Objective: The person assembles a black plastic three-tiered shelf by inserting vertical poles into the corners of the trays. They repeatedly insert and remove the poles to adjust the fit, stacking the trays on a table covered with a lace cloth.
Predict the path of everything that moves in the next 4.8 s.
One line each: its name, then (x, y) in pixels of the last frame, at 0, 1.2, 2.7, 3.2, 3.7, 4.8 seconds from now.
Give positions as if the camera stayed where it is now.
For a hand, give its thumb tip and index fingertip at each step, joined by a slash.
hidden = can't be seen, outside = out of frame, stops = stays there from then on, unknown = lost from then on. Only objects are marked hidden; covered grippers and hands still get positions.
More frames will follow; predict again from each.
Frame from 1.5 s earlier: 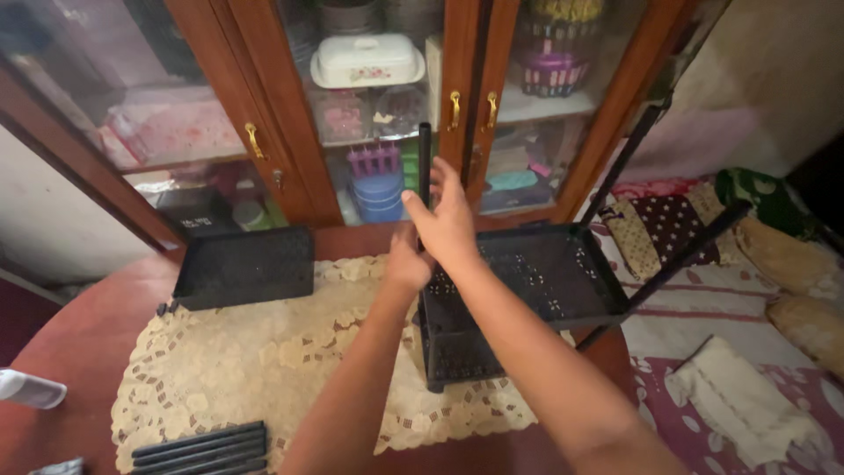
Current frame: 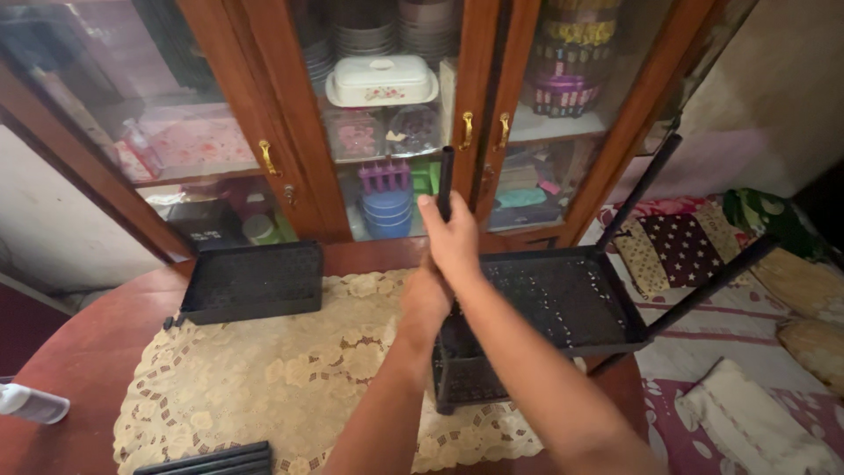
left hand: (455, 264)/(435, 247) (445, 260)/(433, 255) (459, 275)/(443, 274) (447, 259)/(432, 259) stops
right hand: (425, 201)/(429, 210) (464, 169)/(437, 210) (437, 188)/(433, 191) (454, 160)/(432, 202) (412, 205)/(427, 200) (418, 195)/(432, 211)

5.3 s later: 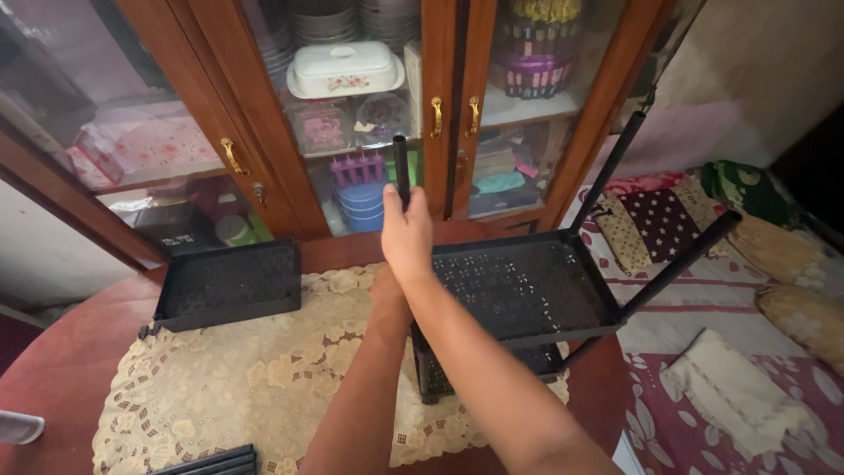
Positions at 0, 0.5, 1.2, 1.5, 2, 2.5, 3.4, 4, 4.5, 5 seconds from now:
left hand: (426, 266)/(413, 260) (416, 251)/(400, 245) (426, 264)/(413, 261) (431, 264)/(402, 248) (417, 250)/(403, 255) (429, 265)/(403, 249) (430, 270)/(414, 263) (418, 253)/(404, 256) (430, 258)/(410, 248) (417, 252)/(403, 246)
right hand: (390, 187)/(394, 192) (385, 187)/(386, 205) (392, 181)/(394, 182) (407, 157)/(391, 193) (418, 139)/(397, 191) (408, 166)/(393, 199) (407, 187)/(392, 199) (399, 155)/(403, 203) (385, 218)/(395, 209) (397, 224)/(407, 220)

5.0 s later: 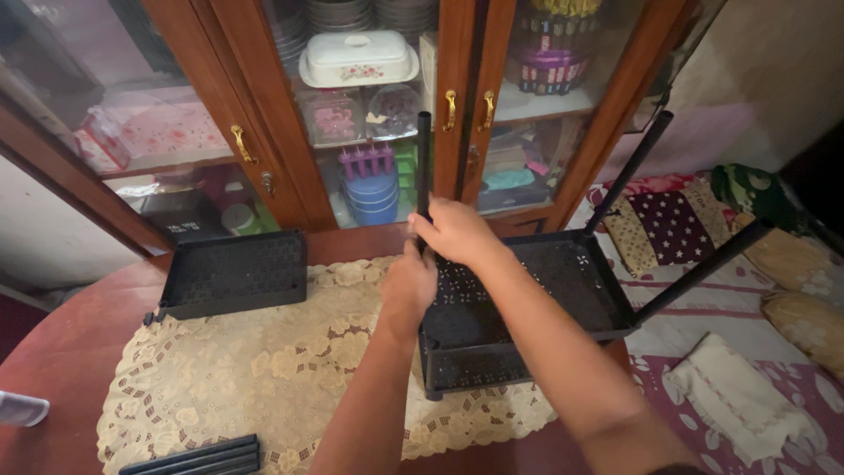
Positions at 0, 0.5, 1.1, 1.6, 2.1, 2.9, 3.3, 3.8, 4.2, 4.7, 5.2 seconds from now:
black plastic pole: (423, 182) (427, 157) (376, 229) (323, 289) (219, 398) outside outside outside outside outside outside
left hand: (429, 247)/(414, 240) (432, 245)/(414, 250) (320, 190)/(340, 198) (230, 281)/(222, 274) (110, 404)/(116, 404) outside outside outside outside outside outside
right hand: (411, 218)/(421, 214) (416, 200)/(430, 203) (409, 267)/(422, 269) (412, 304)/(402, 288) (306, 401)/(300, 385) outside outside outside outside outside (447, 459)/(453, 455)

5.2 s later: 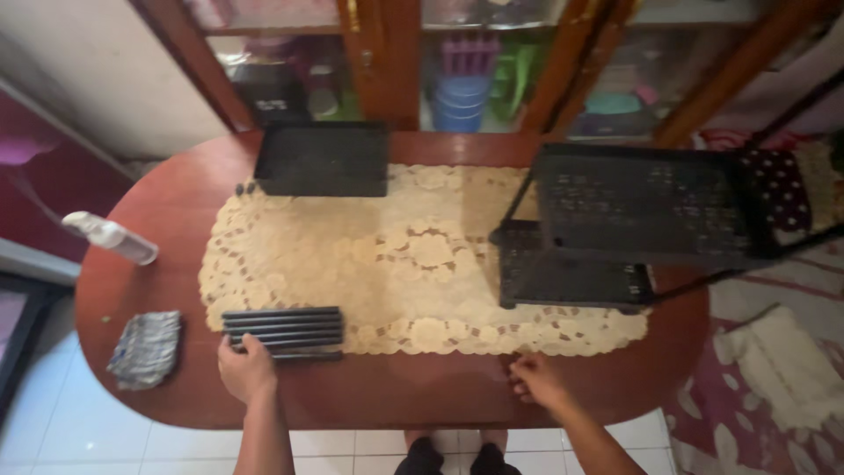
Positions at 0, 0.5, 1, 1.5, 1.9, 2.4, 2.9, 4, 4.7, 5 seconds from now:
black plastic pole: (286, 356) (330, 364) stops
black plastic pole: (820, 236) (820, 236) outside outside outside outside outside outside outside outside
left hand: (246, 333)/(224, 335) (617, 194)/(618, 172) (788, 271)/(771, 251) (785, 268)/(766, 259) (785, 272)/(761, 262) (787, 272)/(765, 263) (779, 271)/(761, 260) (775, 270)/(757, 261) (784, 270)/(758, 261) (788, 270)/(762, 264)
right hand: (515, 365)/(518, 364) outside outside outside outside outside outside outside outside outside

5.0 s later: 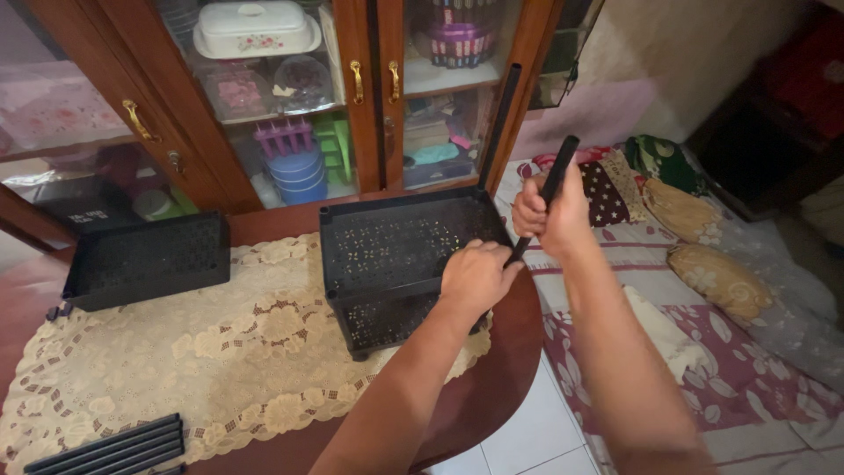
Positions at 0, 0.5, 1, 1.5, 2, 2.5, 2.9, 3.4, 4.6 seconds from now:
black plastic pole: (543, 199) (541, 199) (538, 200) (528, 195) (531, 197) (551, 193) (556, 171) (516, 163) (272, 268)
left hand: (520, 266)/(505, 265) (515, 265)/(503, 263) (504, 271)/(507, 261) (519, 268)/(507, 260) (514, 265)/(503, 262) (498, 271)/(505, 262) (518, 269)/(508, 261) (476, 228)/(482, 200) (169, 269)/(161, 263)
right hand: (576, 149)/(548, 207) (561, 192)/(528, 198) (561, 198)/(523, 221) (537, 167)/(531, 224) (552, 183)/(524, 190) (556, 207)/(527, 225) (566, 184)/(532, 209) (527, 193)/(506, 195) (369, 274)/(359, 262)

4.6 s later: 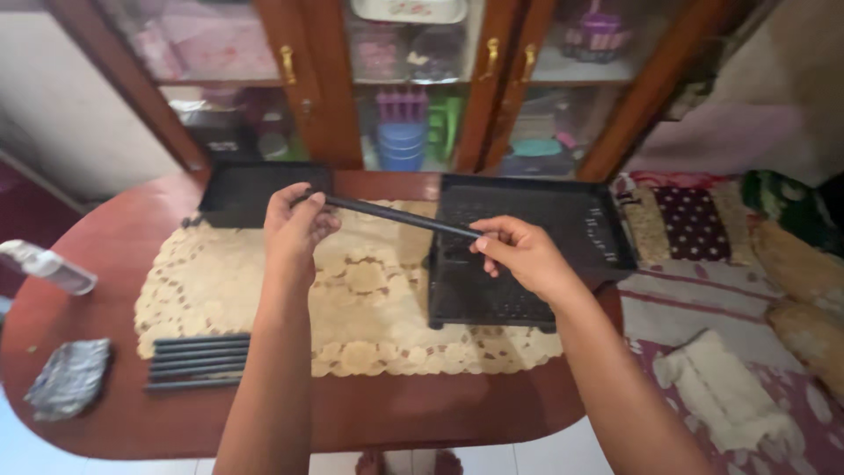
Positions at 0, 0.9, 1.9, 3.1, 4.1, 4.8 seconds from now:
black plastic pole: (204, 384) (204, 384) (211, 382) (216, 378) (195, 367) hidden
black plastic pole: (398, 216) (208, 381) (209, 390) (214, 387) (193, 375) hidden
left hand: (316, 196)/(308, 190) (151, 390)/(150, 390) (155, 402)/(160, 391) (162, 399)/(159, 393) (243, 279)/(243, 273) (603, 186)/(594, 173)
right hand: (482, 243)/(473, 230) (275, 381)/(281, 370) (275, 389)/(280, 380) (275, 384)/(282, 371) (382, 352)/(380, 344) (701, 142)/(698, 142)

